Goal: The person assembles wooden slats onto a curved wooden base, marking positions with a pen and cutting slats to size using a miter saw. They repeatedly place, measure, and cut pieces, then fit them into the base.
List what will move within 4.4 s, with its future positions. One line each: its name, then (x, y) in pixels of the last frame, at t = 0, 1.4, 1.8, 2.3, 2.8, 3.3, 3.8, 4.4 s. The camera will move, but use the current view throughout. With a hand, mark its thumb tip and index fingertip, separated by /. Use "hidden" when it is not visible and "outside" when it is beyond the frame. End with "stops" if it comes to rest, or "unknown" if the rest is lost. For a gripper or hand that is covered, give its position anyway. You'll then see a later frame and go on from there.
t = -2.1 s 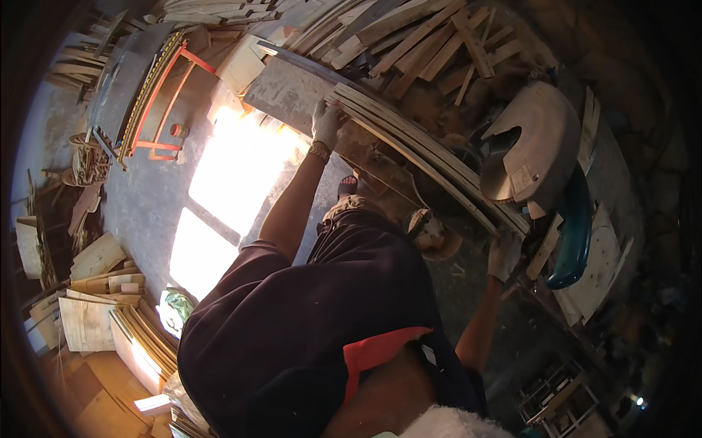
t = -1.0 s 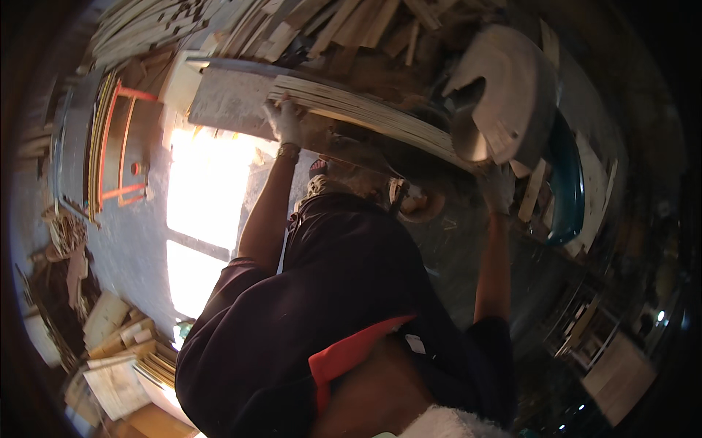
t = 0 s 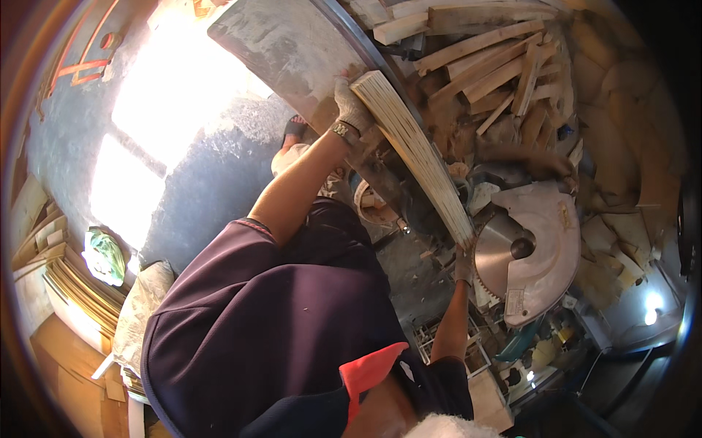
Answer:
bundle of pale wooden slats: (422, 155) (423, 163) (422, 154) (427, 163) (431, 167) (430, 168) (422, 157) (421, 158)
left hand: (342, 72)/(370, 70) (338, 52)/(333, 50) (336, 47)/(329, 46) (408, 92)/(394, 48) (408, 139)/(433, 126) (406, 162)/(435, 145) (405, 153)/(434, 134) (406, 161)/(433, 137)
right hand: (458, 242)/(469, 236) (450, 224)/(476, 223) (446, 217)/(472, 216) (448, 215)/(473, 213) (447, 215)/(476, 214) (461, 236)/(472, 232) (456, 235)/(470, 232) (514, 302)/(518, 296)

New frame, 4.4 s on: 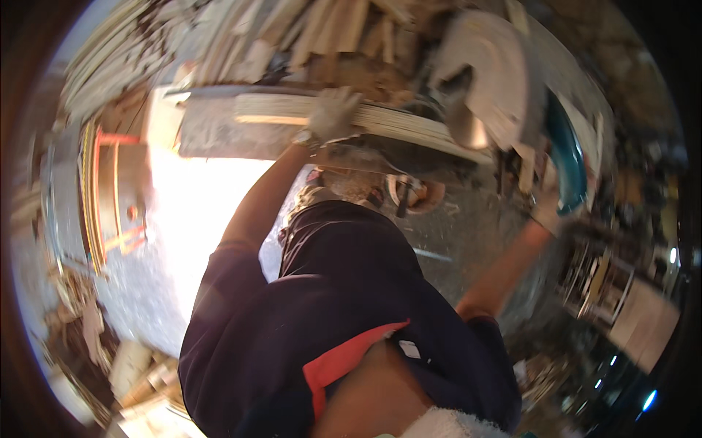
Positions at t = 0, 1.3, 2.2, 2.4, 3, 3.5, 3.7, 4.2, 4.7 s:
bundle of pale wooden slats: (367, 118) (358, 113) (362, 149) (371, 177) (412, 125) (400, 50) (399, 45) (410, 63) (409, 66)
miter saw head with teal handle: (507, 93) (500, 90) (520, 112) stops
left hand: (360, 131)/(358, 98) (384, 132)/(385, 106) (347, 165)/(342, 132) (343, 200)/(331, 170) (359, 208)/(344, 144) (368, 80)/(376, 52) (367, 82)/(384, 53) (372, 104)/(385, 57) (385, 92)/(383, 65)
right hand: (564, 157)/(569, 151) (583, 139)/(590, 133) (448, 195)/(434, 192) (418, 204)/(408, 198) (356, 191)/(398, 142) (368, 72)/(428, 41) (370, 68)/(426, 38) (360, 88)/(424, 50) (364, 89)/(423, 53)

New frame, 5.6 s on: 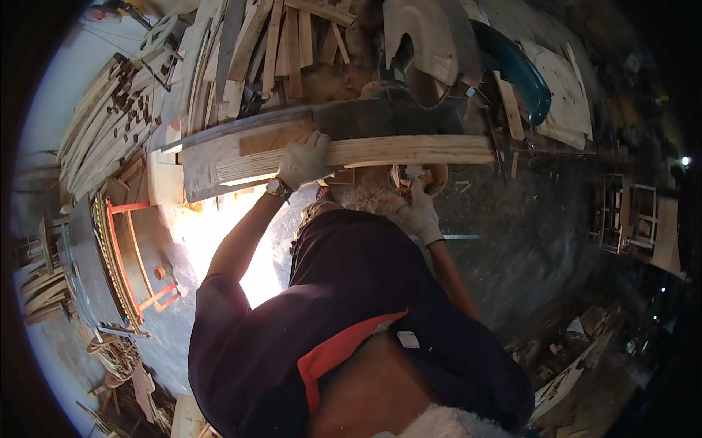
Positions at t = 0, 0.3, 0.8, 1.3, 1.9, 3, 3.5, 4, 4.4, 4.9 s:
bundle of pale wooden slats: (353, 152) (341, 128) (341, 116) (338, 118) (338, 112) stops
miter saw head with teal handle: (461, 55) (461, 55) (461, 55) (449, 79) (448, 94) (445, 97) (446, 98) (446, 99) stops
left hand: (339, 171)/(325, 143) (328, 146)/(311, 119) (335, 131)/(324, 88) (334, 132)/(325, 103) (335, 123)/(323, 94) (353, 122)/(355, 96) stops
right hand: (391, 196)/(402, 183) (408, 195)/(417, 184) (569, 86)/(562, 66) (493, 115)/(497, 91) (473, 128)/(479, 122) (468, 134)/(475, 128) (470, 129)/(476, 125) (468, 132)/(473, 126) (467, 129)/(473, 123) (463, 136)/(471, 130)

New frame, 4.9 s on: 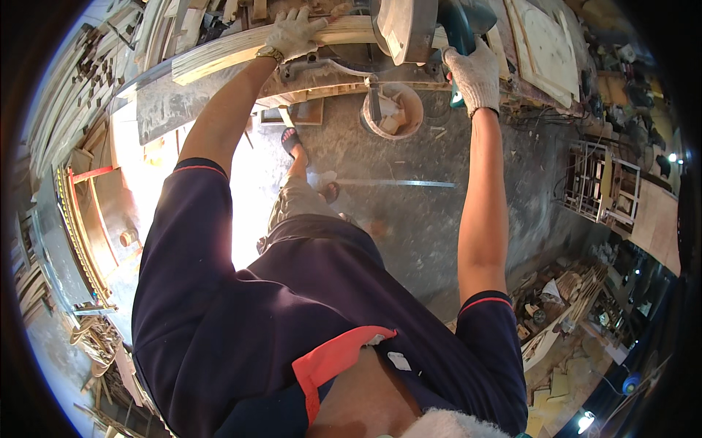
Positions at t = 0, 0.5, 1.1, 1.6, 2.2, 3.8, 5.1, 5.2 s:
bundle of pale wooden slats: (307, 34) (300, 34) (296, 34) (294, 35) (288, 36) (273, 95) (484, 64) (482, 60)
miter saw head with teal handle: (426, 24) (422, 32) (414, 42) (410, 46) (403, 50) outside stops
left hand: (317, 42)/(326, 20) (318, 44)/(331, 16) (317, 45)/(327, 17) (318, 45)/(322, 20) (316, 45)/(328, 15) (243, 131)/(231, 103) (494, 53)/(472, 49) (493, 50)/(466, 44)
right hand: (445, 52)/(455, 49) (440, 59)/(452, 55) (430, 69)/(446, 64) (426, 73)/(442, 69) (419, 77)/(436, 71) (474, 115)/(453, 110) (474, 218)/(468, 220) (482, 214)/(476, 216)

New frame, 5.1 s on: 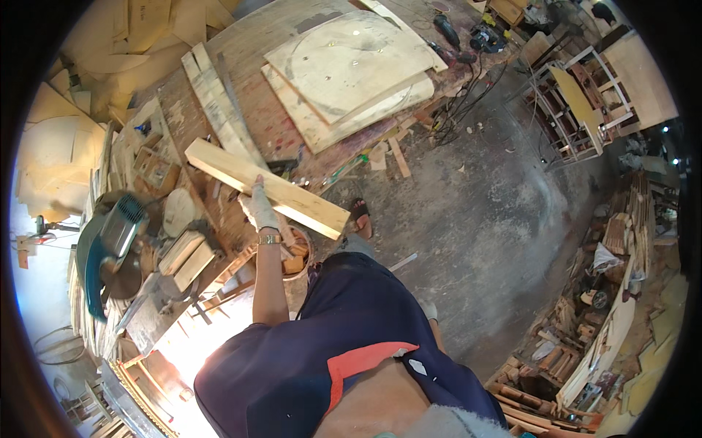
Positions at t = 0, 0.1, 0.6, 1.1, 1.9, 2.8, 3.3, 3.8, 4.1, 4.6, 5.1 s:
bundle of pale wooden slats: (267, 188) (270, 173) (239, 161) (237, 172) (239, 160) (242, 161) (280, 106) (357, 65) stops
plywood panel with metal inserts: (349, 64) (349, 64) (349, 64) (349, 64) (345, 76) (343, 86) (338, 76) stops
pale wooden slat: hidden hidden hidden hidden hidden hidden hidden hidden hidden (347, 64) (348, 49)
left hand: (257, 175)/(250, 183) (260, 166)/(249, 180) (243, 174)/(221, 181) (243, 187)/(214, 193) (249, 182)/(223, 194) (252, 179)/(226, 190) (287, 153)/(260, 149) (374, 100)/(351, 89) (360, 94)/(338, 79) (309, 143)/(303, 148) (284, 112)/(292, 128)
right hand: (419, 299)/(417, 302) (429, 288)/(426, 291) (441, 186)/(440, 187) (427, 100)/(424, 102) (429, 81)/(426, 88) (426, 91)/(429, 97) (396, 97)/(394, 90) (407, 69)/(418, 65) (413, 75)/(422, 69) (417, 63)/(421, 63) (402, 47)/(416, 54)

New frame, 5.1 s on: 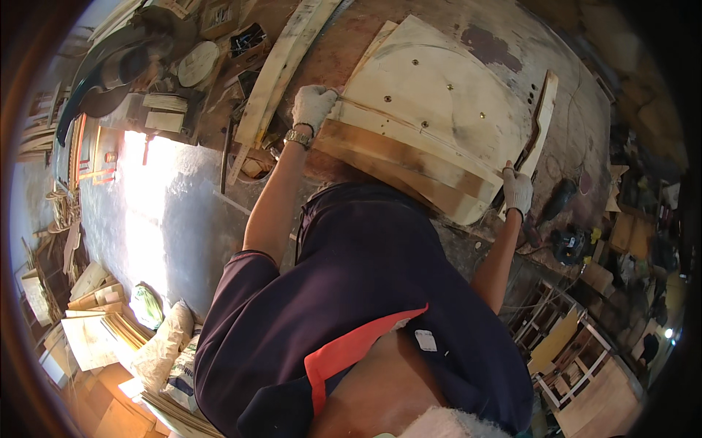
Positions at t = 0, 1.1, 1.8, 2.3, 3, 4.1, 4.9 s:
pale wooden slat: (417, 135) (456, 117) (456, 117) (449, 84) (433, 84) stops
pale wooden slat: hidden (417, 149) (423, 130) stops
pale wooden slat: hidden (399, 171) (404, 159) (408, 156) (411, 144) (406, 157) (410, 157)
left hand: (339, 87)/(331, 104) (328, 126)/(319, 125) (322, 139)/(311, 139) (338, 61)/(327, 64) (333, 136)/(321, 120) (337, 141)/(329, 115) (337, 143)/(331, 111)
right hand: (508, 163)/(509, 179) (482, 182)/(491, 187) (477, 189)/(481, 197) (520, 133)/(527, 146) (483, 176)/(492, 179) (484, 189)/(490, 185) (485, 193)/(493, 192)

